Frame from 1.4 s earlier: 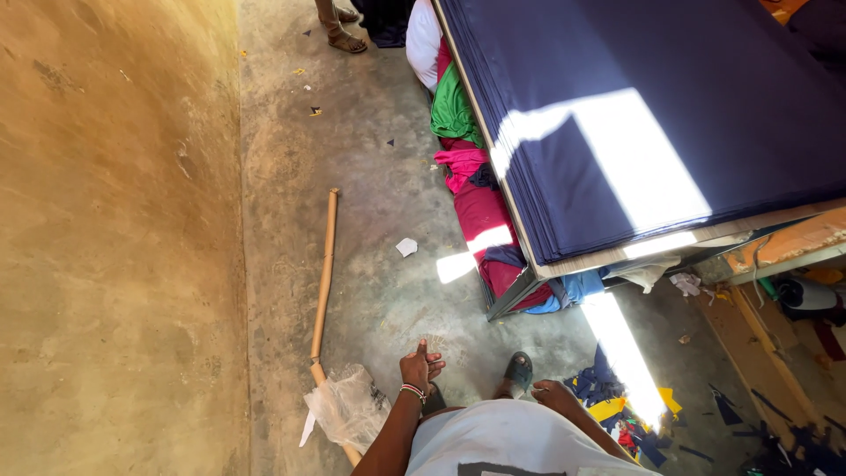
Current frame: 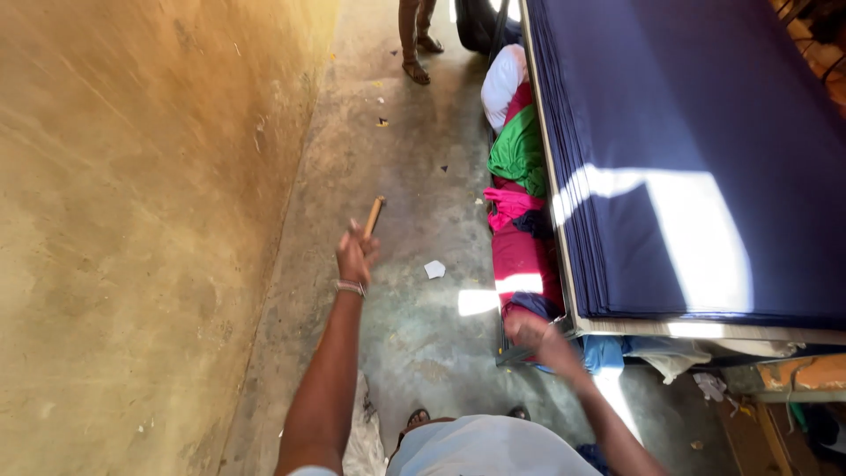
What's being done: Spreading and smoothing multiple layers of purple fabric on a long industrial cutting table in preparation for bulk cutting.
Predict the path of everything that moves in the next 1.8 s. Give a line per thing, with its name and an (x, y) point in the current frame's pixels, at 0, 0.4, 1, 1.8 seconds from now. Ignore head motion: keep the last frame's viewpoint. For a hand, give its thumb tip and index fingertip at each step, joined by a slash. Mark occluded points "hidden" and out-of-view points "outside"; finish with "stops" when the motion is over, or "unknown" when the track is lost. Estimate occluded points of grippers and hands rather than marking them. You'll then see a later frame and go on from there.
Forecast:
long dark purple fabric length: (481, 26) (463, 101) (413, 250) (515, 321)
left hand: (352, 225)/(363, 232) (479, 126)/(487, 123) (461, 311)/(460, 324) (490, 417)/(493, 424)
right hand: (516, 328)/(510, 317) (483, 117)/(475, 113) (448, 358)/(448, 350) (535, 320)/(548, 318)

